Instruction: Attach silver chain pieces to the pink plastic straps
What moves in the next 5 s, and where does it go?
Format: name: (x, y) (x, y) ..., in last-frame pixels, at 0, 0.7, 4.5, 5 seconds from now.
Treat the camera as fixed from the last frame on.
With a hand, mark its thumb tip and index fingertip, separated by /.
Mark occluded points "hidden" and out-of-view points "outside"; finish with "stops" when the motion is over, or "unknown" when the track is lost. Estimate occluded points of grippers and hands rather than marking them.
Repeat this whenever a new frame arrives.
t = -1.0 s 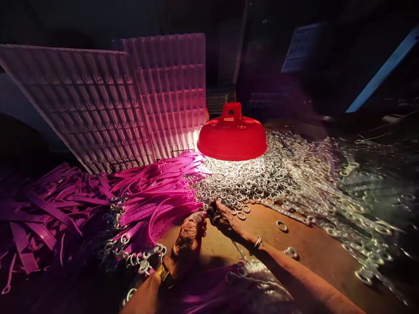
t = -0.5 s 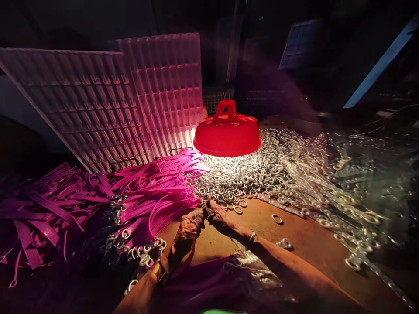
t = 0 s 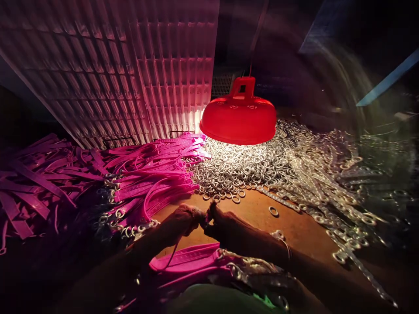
pink plastic strap: (174, 251) (159, 273) hidden hidden
silver chain piece: (211, 222) (221, 270) hidden hidden
left hand: (207, 214)/(202, 224) (224, 273)/(216, 295) unknown
right hand: (211, 232)/(204, 218) (218, 290)/(220, 283) (221, 161)/(219, 161) (217, 193)/(216, 193)

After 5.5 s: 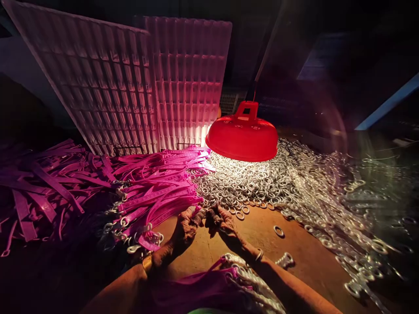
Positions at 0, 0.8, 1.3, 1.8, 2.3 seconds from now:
pink plastic strap: (194, 215) (169, 233) (181, 230) (181, 249) (179, 252)
silver chain piece: (211, 215) (203, 214) (223, 229) (214, 222) (205, 215)
left hand: (203, 213)/(206, 215) (201, 211)/(200, 220) (195, 205)/(198, 209) (199, 212)/(199, 220) (201, 218)/(198, 225)
right hand: (210, 219)/(208, 215) (205, 213)/(205, 214) (210, 194)/(212, 196) unknown

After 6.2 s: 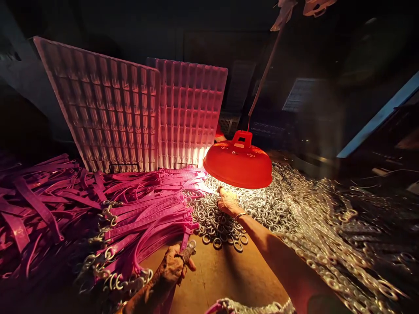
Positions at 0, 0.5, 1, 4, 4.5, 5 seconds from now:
pink plastic strap: (178, 266) (176, 282) (178, 277) hidden hidden (188, 299)
silver chain piece: hidden hidden hidden (234, 281) (236, 290) (209, 249)
right hand: (222, 200)/(218, 194) (233, 202)/(228, 197) (219, 200)/(214, 196) (213, 228)/(213, 234) (208, 239)/(212, 245) (204, 244)/(207, 247)

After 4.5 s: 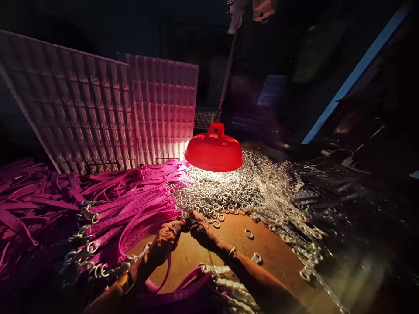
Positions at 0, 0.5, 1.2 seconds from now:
pink plastic strap: hidden (169, 265) (142, 289)
silver chain piece: (209, 253) (188, 226) (197, 297)
right hand: (187, 219)/(190, 224) (183, 223)/(186, 225) outside/(189, 311)

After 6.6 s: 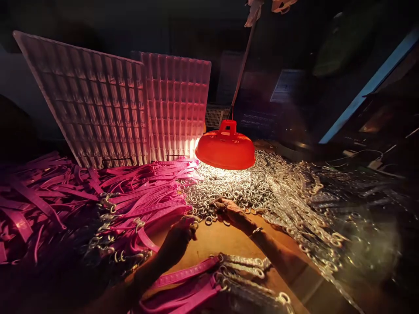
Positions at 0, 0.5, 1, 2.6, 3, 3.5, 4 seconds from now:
pink plastic strap: (149, 242) (147, 245) (143, 246) (142, 246) (135, 259) (138, 291) (136, 284)
silver chain piece: (215, 208) (196, 224) (194, 221) (192, 222) (198, 279) stops
left hand: (194, 227)/(198, 227) (189, 228)/(194, 233) (191, 226)/(187, 233) (190, 231)/(191, 238) (197, 275)/(188, 291) (202, 291)/outside (202, 286)/(194, 300)
right hand: (216, 203)/(214, 207) (198, 224)/(199, 226) (196, 232)/(194, 228) (189, 221)/(192, 225) (199, 296)/(195, 283) outside/(203, 312) unknown

